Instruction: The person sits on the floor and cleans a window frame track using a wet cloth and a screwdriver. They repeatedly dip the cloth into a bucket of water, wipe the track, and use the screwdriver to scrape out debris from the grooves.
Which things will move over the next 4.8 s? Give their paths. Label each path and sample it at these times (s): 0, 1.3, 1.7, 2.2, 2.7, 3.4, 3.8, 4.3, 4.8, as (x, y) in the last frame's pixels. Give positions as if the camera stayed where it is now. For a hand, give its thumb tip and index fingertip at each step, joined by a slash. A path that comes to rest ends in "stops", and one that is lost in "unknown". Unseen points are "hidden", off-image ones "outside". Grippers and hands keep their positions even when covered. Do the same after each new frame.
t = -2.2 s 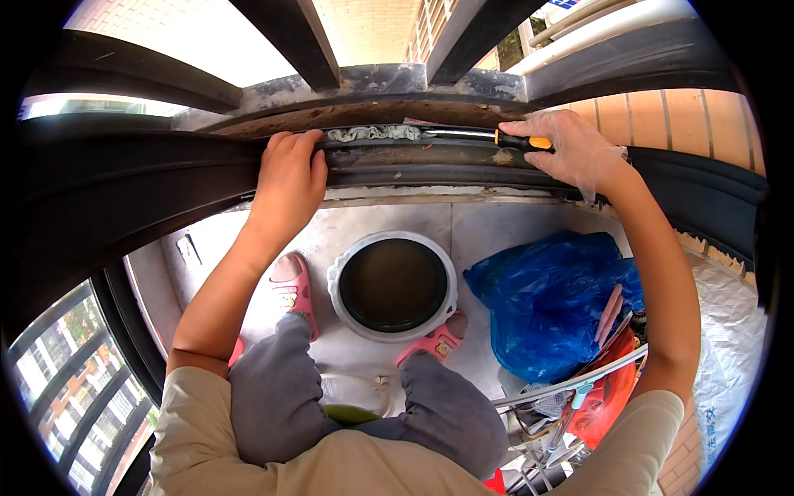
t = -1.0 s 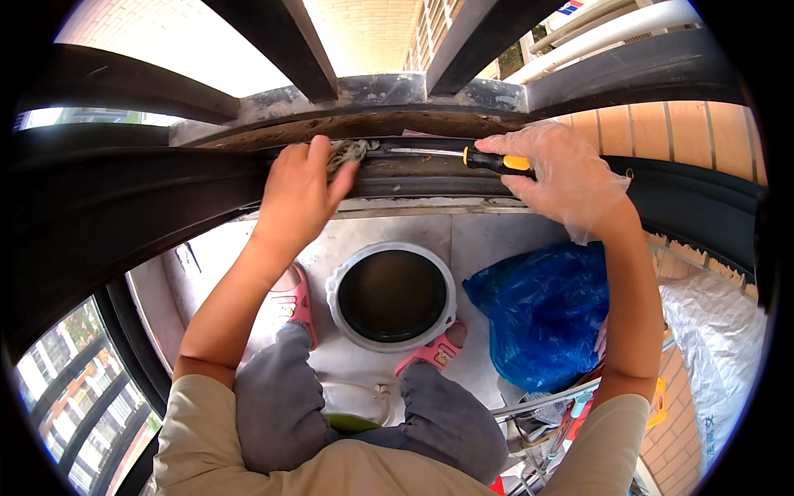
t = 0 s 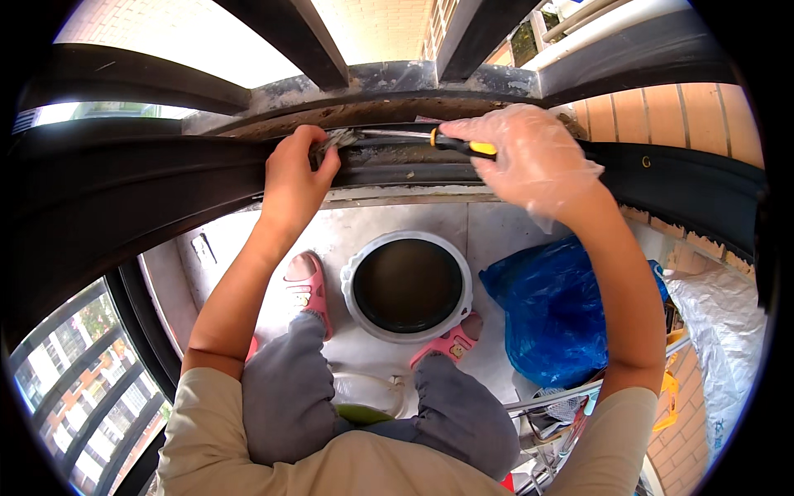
grey-green cloth: (335, 141) (333, 150) (377, 261) (401, 263) (394, 271) (405, 267) (410, 317) (413, 291) (404, 278)
black and yellow screwdriver: (434, 138) (377, 194) (498, 307) (524, 456) (466, 371) hidden hidden hidden hidden
left hand: (335, 150)/(322, 136) (330, 166)/(318, 157) (367, 269)/(373, 250) (395, 277)/(403, 261) (393, 271)/(383, 269) (404, 284)/(395, 274) (400, 342)/(424, 318) (403, 288)/(413, 276) (402, 258)/(408, 261)
right hand: (485, 154)/(451, 125) (437, 222)/(398, 188) (511, 350)/(515, 310) (503, 466)/(519, 458) (445, 384)/(448, 387) (443, 353)/(440, 341) (416, 311)/(409, 275) (404, 307)/(408, 280) (408, 275)/(417, 265)

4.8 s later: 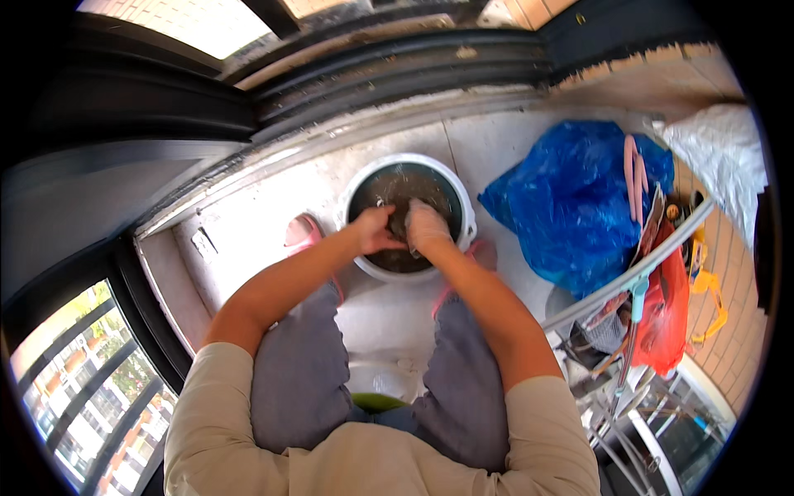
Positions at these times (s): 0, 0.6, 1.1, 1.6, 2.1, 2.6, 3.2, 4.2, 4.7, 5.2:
grey-green cloth: (399, 223) (411, 216) (405, 217) (398, 219) (411, 202) (430, 230) hidden hidden (381, 183) (368, 155)
left hand: (392, 204)/(400, 208) (405, 198)/(415, 196) (400, 201)/(416, 204) (398, 234)/(395, 207) (413, 214)/(406, 201) (418, 242)/(415, 219) (443, 238)/(421, 239) (401, 214)/(393, 234) (365, 176)/(370, 162) (351, 155)/(351, 138)
right hand: (402, 216)/(409, 206) (416, 194)/(422, 194) (375, 225)/(385, 217) (409, 218)/(409, 208) (426, 198)/(416, 193) (414, 253)/(410, 250) (418, 242)/(419, 237) (394, 231)/(400, 227) (394, 182)/(392, 169) (381, 154)/(379, 139)

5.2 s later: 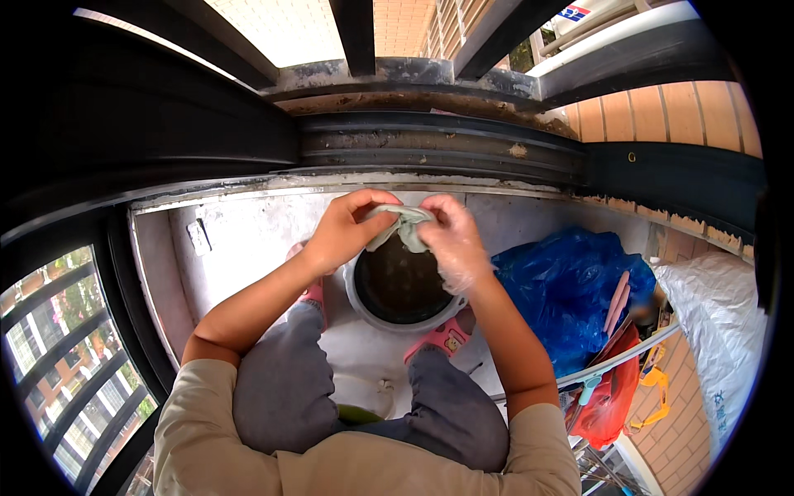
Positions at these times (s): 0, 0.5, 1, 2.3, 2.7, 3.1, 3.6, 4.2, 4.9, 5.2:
grey-green cloth: (402, 224) (393, 173) (393, 238) (389, 125) (380, 128) (383, 122) (383, 125) (380, 127) (425, 128) (427, 128)
left hand: (387, 221)/(391, 203) (365, 188)/(364, 150) (371, 216)/(381, 179) (349, 151)/(360, 124) (377, 165)/(362, 123) (335, 179)/(333, 140) (338, 193)/(317, 153) (334, 189)/(319, 151) (390, 143)/(397, 120) (395, 143)/(397, 123)
right hand: (414, 228)/(414, 209) (429, 185)/(432, 165) (413, 245)/(406, 229) (429, 142)/(424, 124) (404, 151)/(396, 127) (352, 152)/(339, 130) (328, 148)/(318, 136) (326, 149)/(323, 134) (456, 136)/(461, 113) (456, 129)/(468, 123)

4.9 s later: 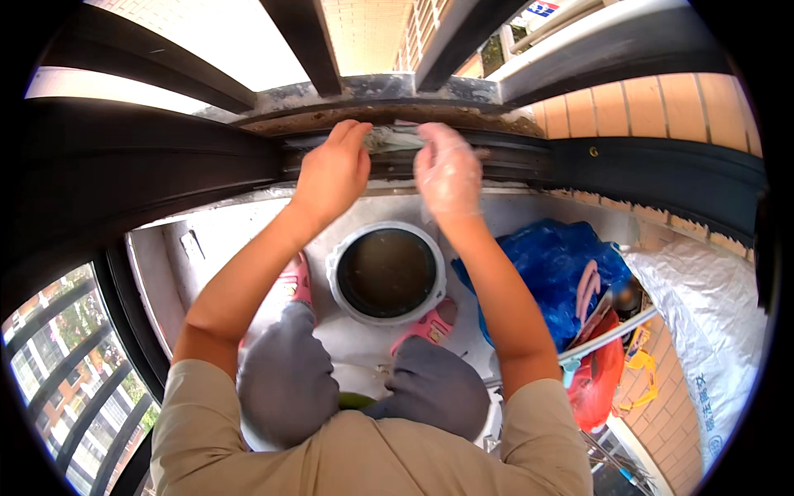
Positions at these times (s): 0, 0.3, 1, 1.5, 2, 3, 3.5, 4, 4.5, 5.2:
grey-green cloth: (393, 139) (397, 136) (403, 133) (429, 133) (421, 136) (364, 140) (429, 138) (493, 140) (487, 143) (475, 138)
left hand: (362, 155)/(367, 132) (367, 153)/(369, 134) (364, 149)/(363, 136) (386, 153)/(381, 134) (387, 170)/(375, 134) (344, 161)/(327, 136) (412, 158)/(396, 148) (487, 168)/(474, 143) (464, 171)/(467, 139) (406, 176)/(415, 156)
right hand: (422, 144)/(426, 123) (425, 135)/(437, 128) (431, 136)/(435, 122) (475, 135)/(477, 130) (447, 143)/(458, 134) (398, 156)/(399, 135) (457, 151)/(457, 135) (513, 155)/(512, 145) (510, 156)/(512, 148) (461, 134)/(495, 134)

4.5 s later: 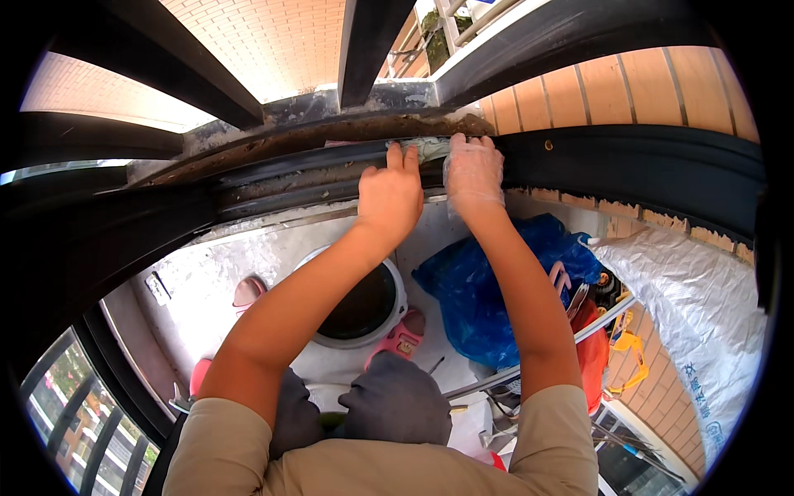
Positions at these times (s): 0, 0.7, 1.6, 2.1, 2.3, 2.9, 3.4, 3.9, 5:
grey-green cloth: (432, 149) (418, 146) (417, 150) (420, 142) (423, 141) (409, 142) (407, 144) (419, 153) (416, 153)
left hand: (410, 182)/(409, 148) (343, 201)/(350, 179) (393, 167)/(395, 145) (412, 156)/(412, 131) (404, 151)/(408, 134) (401, 150)/(404, 130) (395, 159)/(408, 129) (397, 163)/(398, 138) (402, 168)/(399, 152)
right hand: (459, 159)/(461, 149) (402, 144)/(440, 138) (439, 147)/(444, 135) (427, 136)/(434, 132) (426, 135)/(432, 131) (423, 137)/(425, 135) (408, 148)/(414, 148) (439, 157)/(447, 159) (432, 154)/(433, 150)

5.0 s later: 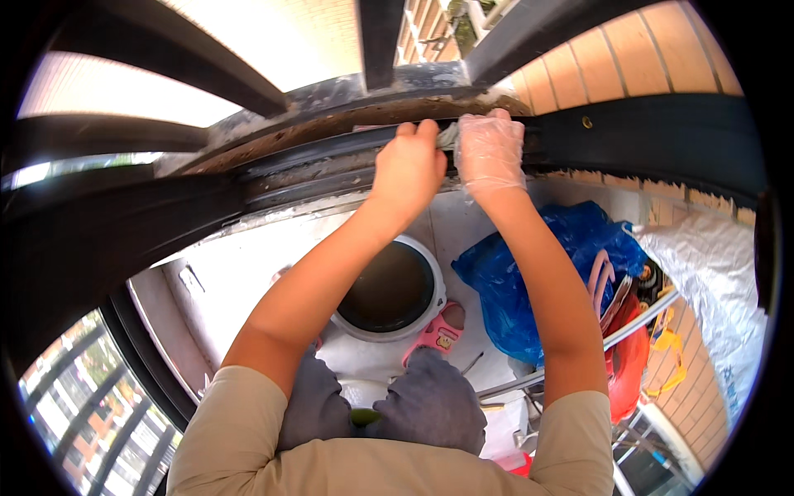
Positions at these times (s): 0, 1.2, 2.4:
grey-green cloth: (448, 136) (419, 141) (345, 114)
left hand: (434, 152)/(430, 136) (414, 157)/(404, 144) (348, 128)/(333, 131)
right hand: (465, 137)/(466, 133) (428, 148)/(433, 139) (365, 126)/(363, 101)

